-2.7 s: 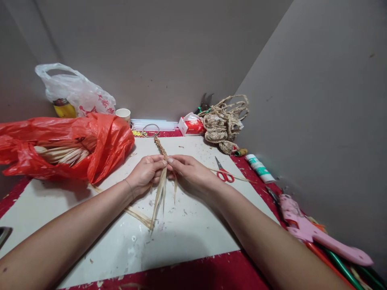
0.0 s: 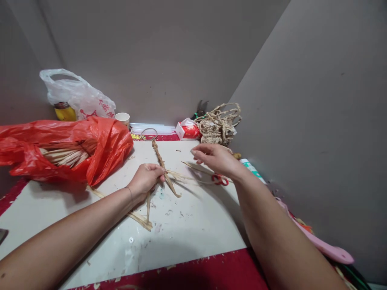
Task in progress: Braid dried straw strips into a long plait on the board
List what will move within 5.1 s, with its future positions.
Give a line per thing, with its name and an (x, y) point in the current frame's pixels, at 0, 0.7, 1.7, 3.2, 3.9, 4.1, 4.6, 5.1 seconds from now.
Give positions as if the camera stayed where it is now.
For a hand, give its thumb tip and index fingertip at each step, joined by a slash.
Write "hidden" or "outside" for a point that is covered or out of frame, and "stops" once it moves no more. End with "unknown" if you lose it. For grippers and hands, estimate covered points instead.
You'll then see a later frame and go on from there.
thin straw strip: (204, 170) (183, 162) (147, 182) (176, 218) (190, 213) (194, 215) (188, 218) hidden
left hand: (167, 170)/(164, 178) (166, 171)/(163, 177) (162, 171)/(161, 177) (166, 169)/(165, 175) (166, 170)/(164, 174) (166, 169)/(164, 173) (167, 170)/(166, 174) (168, 168)/(170, 172)
right hand: (192, 156)/(191, 160) (189, 162)/(188, 164) (163, 164)/(168, 167) (165, 176)/(171, 172) (175, 167)/(175, 169) (173, 169)/(170, 169) (167, 173)/(170, 186) (167, 177)/(167, 182)

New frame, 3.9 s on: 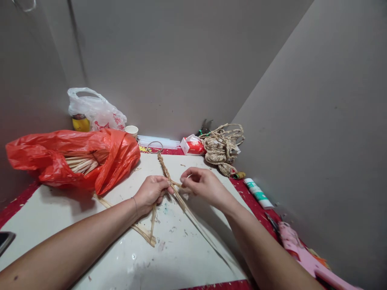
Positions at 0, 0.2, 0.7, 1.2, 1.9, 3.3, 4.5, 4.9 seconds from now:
right hand: (181, 182)/(181, 183) (180, 183)/(176, 183) (174, 187)/(176, 200) (173, 191)/(173, 196) (180, 174)/(180, 179) (172, 186)/(176, 191) (177, 191)/(178, 203) (174, 199)/(173, 205)

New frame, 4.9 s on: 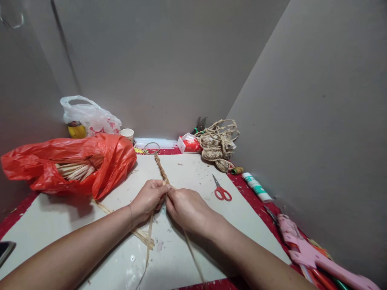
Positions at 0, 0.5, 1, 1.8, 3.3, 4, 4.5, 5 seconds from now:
braided straw plait: (163, 172) (162, 172) (163, 172) (166, 171) (156, 181) stops
wide straw strip: (138, 234) (138, 234) (138, 234) (138, 234) (138, 234) (101, 210) (171, 221) (158, 240)
left hand: (174, 185)/(167, 195) (175, 186)/(170, 195) (167, 187)/(166, 198) (171, 179)/(169, 189) (166, 200)/(165, 205) unknown
right hand: (170, 199)/(170, 206) (166, 183)/(173, 197) (167, 183)/(174, 193) (170, 186)/(174, 188) (158, 238)/(163, 244) (94, 212)/(96, 217) (175, 215)/(165, 214) (168, 254)/(158, 253)

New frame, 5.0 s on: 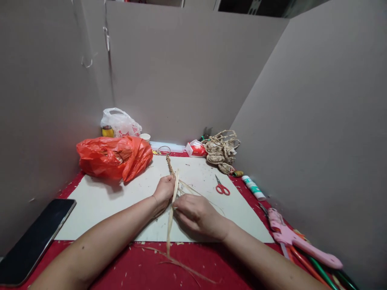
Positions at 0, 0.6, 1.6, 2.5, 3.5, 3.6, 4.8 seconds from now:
wide straw strip: (172, 207) (168, 209) (174, 218) (176, 221) (292, 198) (289, 198) (200, 178)
right hand: (180, 212)/(173, 211) (182, 178)/(189, 183) (176, 191)/(177, 188) (178, 191)/(180, 198) (349, 174)/(358, 185) (328, 170)/(333, 177) (217, 167)/(214, 173)

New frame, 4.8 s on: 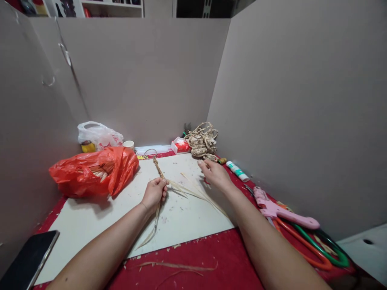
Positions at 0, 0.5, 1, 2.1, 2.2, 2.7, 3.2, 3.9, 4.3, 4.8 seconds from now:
left hand: (168, 179)/(168, 184) (169, 180)/(169, 184) (170, 180)/(170, 184) (170, 182)/(168, 185) (170, 182)/(168, 186) (169, 182)/(166, 188) (166, 183)/(165, 186) (167, 182)/(166, 183) (168, 187)/(170, 189) (170, 189)/(171, 185)
right hand: (199, 162)/(199, 168) (186, 141)/(181, 145) (171, 179)/(173, 178) (168, 182)/(169, 179) (169, 181)/(168, 178) (168, 183)/(168, 187) (168, 182)/(171, 190) (167, 181)/(172, 186) (166, 184)/(170, 189) (165, 186)/(170, 186)

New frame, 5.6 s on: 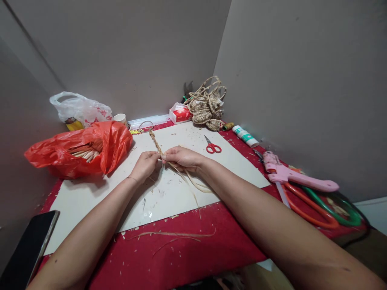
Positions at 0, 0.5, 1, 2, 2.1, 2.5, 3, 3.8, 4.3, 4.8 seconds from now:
right hand: (161, 159)/(164, 164) (165, 160)/(172, 161) (172, 145)/(169, 148) (170, 163)/(172, 161) (170, 162)/(171, 160) (169, 158)/(170, 165) (167, 157)/(168, 165) (164, 165)/(164, 168) (166, 144)/(169, 155) (160, 154)/(169, 161)

